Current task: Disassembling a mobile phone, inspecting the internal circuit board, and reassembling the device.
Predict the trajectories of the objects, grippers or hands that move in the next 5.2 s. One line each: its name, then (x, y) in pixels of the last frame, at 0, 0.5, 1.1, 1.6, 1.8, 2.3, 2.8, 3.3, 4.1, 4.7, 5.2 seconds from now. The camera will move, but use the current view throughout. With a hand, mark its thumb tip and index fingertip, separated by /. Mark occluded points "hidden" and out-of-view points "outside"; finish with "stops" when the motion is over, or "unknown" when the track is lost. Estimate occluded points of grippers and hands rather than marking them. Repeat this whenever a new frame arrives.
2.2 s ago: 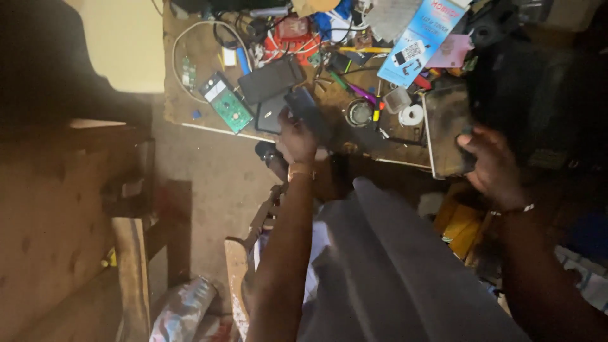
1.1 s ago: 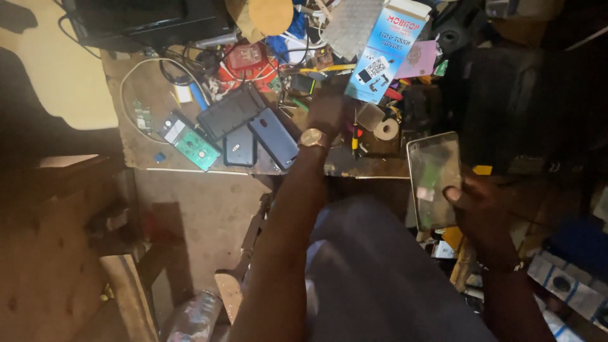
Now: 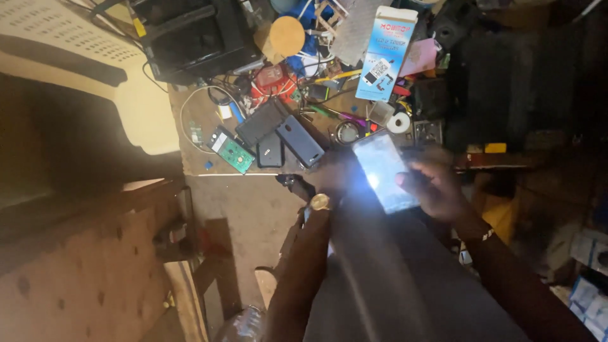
gold-edged smartphone: (385, 173) (379, 185) (338, 207) (336, 209) (337, 208) (334, 207) (334, 209) (353, 216) (360, 223) (355, 217) (350, 216)
left hand: (344, 161)/(336, 163) (348, 164)/(348, 160) (350, 209)/(321, 165) (361, 227)/(311, 168) (357, 222)/(310, 168) (352, 220)/(307, 169) (359, 228)/(312, 171) (385, 245)/(319, 178) (386, 250)/(327, 184) (376, 239)/(326, 180) (383, 238)/(322, 175)
right hand: (390, 174)/(403, 175) (388, 201)/(402, 207) (363, 243)/(338, 213) (376, 248)/(343, 221) (371, 249)/(353, 235) (369, 243)/(367, 246) (372, 246)/(351, 228) (369, 194)/(351, 176) (365, 194)/(359, 194) (360, 186)/(350, 181) (358, 180)/(346, 180)

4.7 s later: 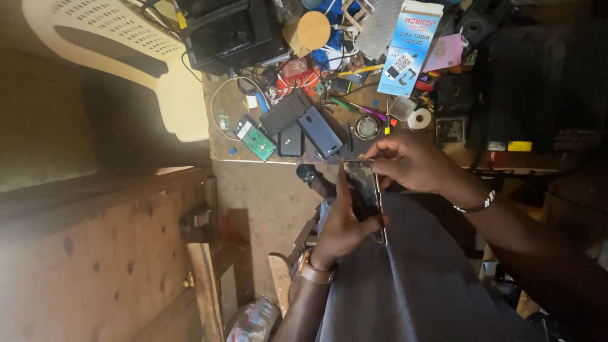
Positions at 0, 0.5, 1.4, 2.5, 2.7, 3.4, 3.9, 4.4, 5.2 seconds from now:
gold-edged smartphone: (366, 198) (360, 194) (345, 184) (352, 179) (349, 181) (351, 190) (334, 197) (337, 209) (336, 206)
left hand: (384, 219)/(341, 161) (390, 216)/(337, 154) (360, 197)/(324, 148) (375, 214)/(330, 141) (376, 221)/(337, 145) (361, 214)/(332, 149) (298, 183)/(302, 165) (323, 217)/(310, 199) (341, 215)/(326, 192)
right hand: (373, 167)/(365, 162) (371, 160)/(360, 160) (380, 222)/(357, 202) (365, 213)/(367, 176) (354, 202)/(356, 179) (368, 193)/(369, 178) (364, 226)/(355, 190) (376, 229)/(361, 195) (362, 232)/(344, 212)

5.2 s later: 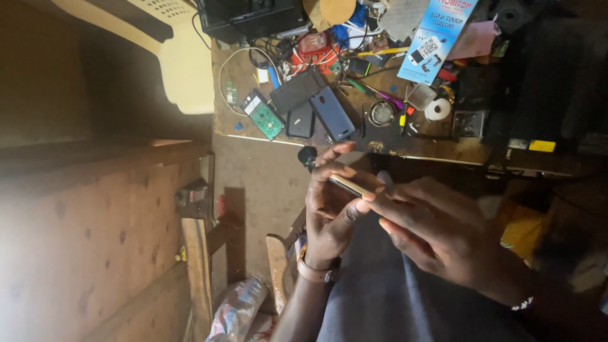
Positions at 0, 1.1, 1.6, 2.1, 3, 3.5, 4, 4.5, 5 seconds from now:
gold-edged smartphone: (361, 190) (375, 222) (371, 209) (376, 211) (363, 191) (366, 171) (375, 187) (366, 182) (323, 186)
left hand: (365, 200)/(351, 175) (356, 226)/(348, 212) (363, 215)/(352, 194) (358, 226)/(340, 217) (352, 195)/(333, 173) (376, 190)/(313, 139) (405, 214)/(357, 143) (405, 208)/(342, 140) (345, 188)/(298, 164)
right hand: (385, 220)/(370, 196) (395, 248)/(386, 221) (406, 228)/(396, 215) (391, 233)/(384, 222) (407, 200)/(401, 180) (395, 198)/(389, 184) (397, 201)/(400, 205) (408, 174)/(404, 171) (452, 182)/(453, 171)

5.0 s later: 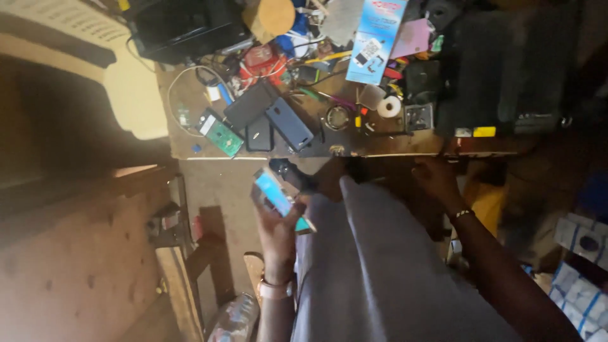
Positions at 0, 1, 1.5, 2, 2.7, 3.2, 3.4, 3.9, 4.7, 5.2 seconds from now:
gold-edged smartphone: (283, 199) (259, 207) (257, 206) (237, 206) (224, 196) (227, 198) (229, 199) (228, 200) (220, 212) (211, 216)
left hand: (304, 199)/(256, 180) (278, 201)/(232, 188) (274, 199)/(229, 185) (252, 201)/(214, 185) (240, 190)/(201, 174) (244, 191)/(201, 178) (247, 195)/(206, 176) (249, 196)/(209, 176) (240, 207)/(196, 191) (229, 211)/(179, 195)
right hand: (413, 172)/(413, 162) (416, 132)/(420, 115) (426, 127)/(426, 113) (429, 123)/(432, 119) (429, 123)/(430, 121) (425, 126)/(428, 121) (435, 134)/(437, 139) (414, 135)/(422, 119) (424, 120)/(422, 123) (430, 114)/(429, 121)

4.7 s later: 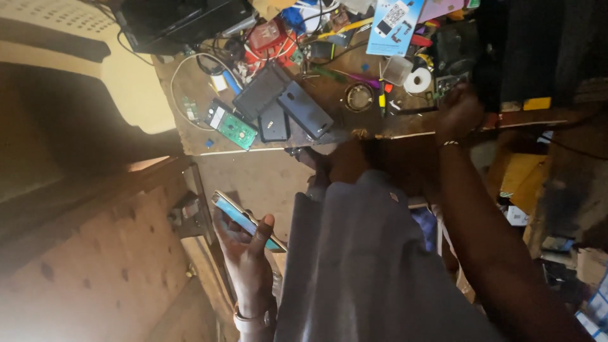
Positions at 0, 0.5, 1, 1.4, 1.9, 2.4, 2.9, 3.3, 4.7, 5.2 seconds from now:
gold-edged smartphone: (249, 221) (240, 225) (282, 211) (303, 215) (308, 220) (310, 225) (356, 249) (364, 262) (344, 250) (354, 252)
left hand: (270, 217)/(220, 200) (258, 221)/(204, 205) (302, 214)/(250, 182) (336, 221)/(272, 180) (339, 222)/(277, 182) (345, 230)/(276, 188) (390, 280)/(322, 189) (410, 315)/(332, 193) (397, 279)/(318, 239) (404, 284)/(311, 228)
right hand: (456, 90)/(452, 94) (465, 83)/(463, 91) (433, 115)/(430, 107) (449, 207)/(446, 197) (478, 241)/(468, 229) (488, 271)/(478, 251) (430, 268)/(420, 261) (405, 284)/(399, 273) (391, 269)/(401, 266) (390, 265)/(398, 249)

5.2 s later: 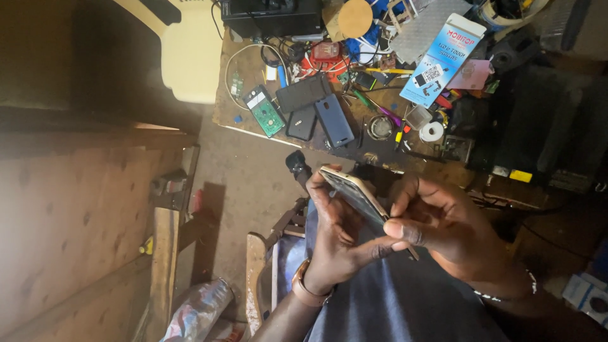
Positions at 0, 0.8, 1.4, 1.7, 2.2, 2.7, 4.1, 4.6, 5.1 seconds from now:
gold-edged smartphone: (366, 206) (372, 214) (371, 215) (368, 215) (363, 225) (360, 248) (370, 261) (372, 256) (371, 251)
left hand: (401, 237)/(339, 173) (400, 248)/(354, 167) (397, 244)/(351, 169) (389, 244)/(351, 166) (360, 228)/(354, 179) (357, 247)/(361, 177) (367, 263)/(376, 190) (373, 265)/(371, 188) (381, 257)/(363, 189)
right hand: (391, 227)/(400, 218) (403, 213)/(396, 210) (387, 218)/(393, 213) (392, 220)/(389, 213) (390, 225)/(379, 202) (373, 241)/(348, 201) (387, 263)/(375, 261) (385, 266)/(374, 260) (398, 262)/(382, 256)

